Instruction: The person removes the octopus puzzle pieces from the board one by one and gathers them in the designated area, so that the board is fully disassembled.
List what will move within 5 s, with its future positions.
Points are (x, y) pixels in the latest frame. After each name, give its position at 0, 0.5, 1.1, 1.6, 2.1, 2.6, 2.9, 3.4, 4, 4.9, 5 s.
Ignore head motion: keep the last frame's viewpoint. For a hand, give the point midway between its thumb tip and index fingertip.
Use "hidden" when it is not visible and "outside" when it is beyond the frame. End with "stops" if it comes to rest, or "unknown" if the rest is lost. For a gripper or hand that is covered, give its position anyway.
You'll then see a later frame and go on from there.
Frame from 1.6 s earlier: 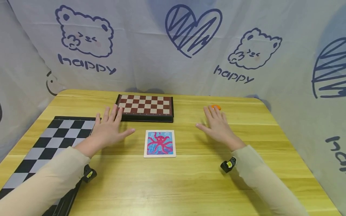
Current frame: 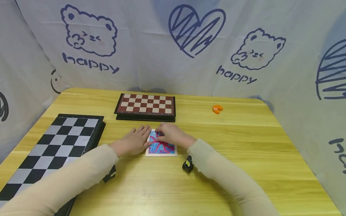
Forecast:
blue corner puzzle piece with pink tentacle: (154, 135) (154, 134) (154, 133) (166, 129) (191, 127) stops
right hand: (155, 134) (155, 134) (155, 130) (168, 126) (191, 123) (190, 125) (190, 125) (180, 126) (158, 136) (158, 134) (159, 132)

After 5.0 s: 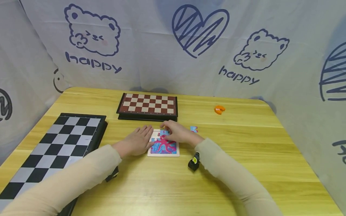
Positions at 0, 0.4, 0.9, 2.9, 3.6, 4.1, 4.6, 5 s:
blue edge puzzle piece with octopus head top: (164, 133) (164, 133) (183, 123) (210, 130) stops
right hand: (161, 133) (163, 131) (183, 122) (197, 124) (172, 134) (168, 137) (168, 137) (169, 132)

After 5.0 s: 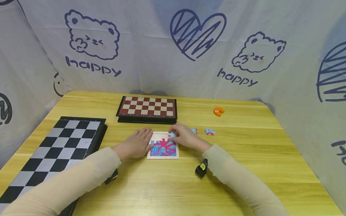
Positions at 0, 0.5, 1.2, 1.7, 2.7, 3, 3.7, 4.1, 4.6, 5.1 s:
blue corner puzzle piece with pink curve: (172, 135) (172, 136) (199, 128) (221, 130) (225, 133) stops
right hand: (169, 134) (171, 133) (199, 124) (219, 126) (222, 128) (222, 127) (193, 127) (171, 137) (157, 142) (156, 144)

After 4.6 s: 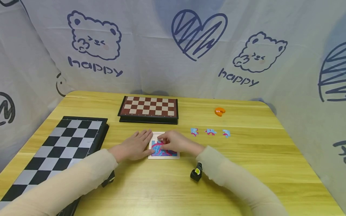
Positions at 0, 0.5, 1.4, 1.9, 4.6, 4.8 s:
edge puzzle piece with pink tentacles: (156, 144) (156, 144) (156, 144) (157, 144) (197, 147) (197, 147)
right hand: (158, 142) (158, 143) (160, 140) (160, 140) (196, 140) (189, 138)

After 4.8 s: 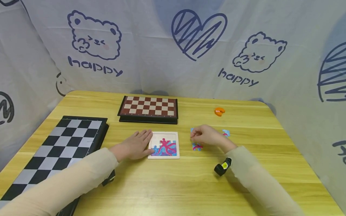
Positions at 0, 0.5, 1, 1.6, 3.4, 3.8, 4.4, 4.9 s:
pink octopus body puzzle piece: (164, 143) (164, 143) (164, 144) (164, 144) (202, 141) (213, 145) stops
right hand: (189, 138) (168, 140) (163, 141) (163, 142) (200, 136) (210, 140) (211, 141) (207, 137)

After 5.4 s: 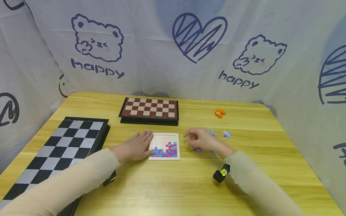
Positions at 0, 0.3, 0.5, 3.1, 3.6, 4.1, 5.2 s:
edge puzzle piece with pink stripes: (172, 146) (172, 146) (172, 146) (189, 143) (214, 144) (231, 148) (230, 149)
right hand: (184, 139) (174, 143) (171, 144) (190, 141) (214, 140) (228, 144) (220, 138)

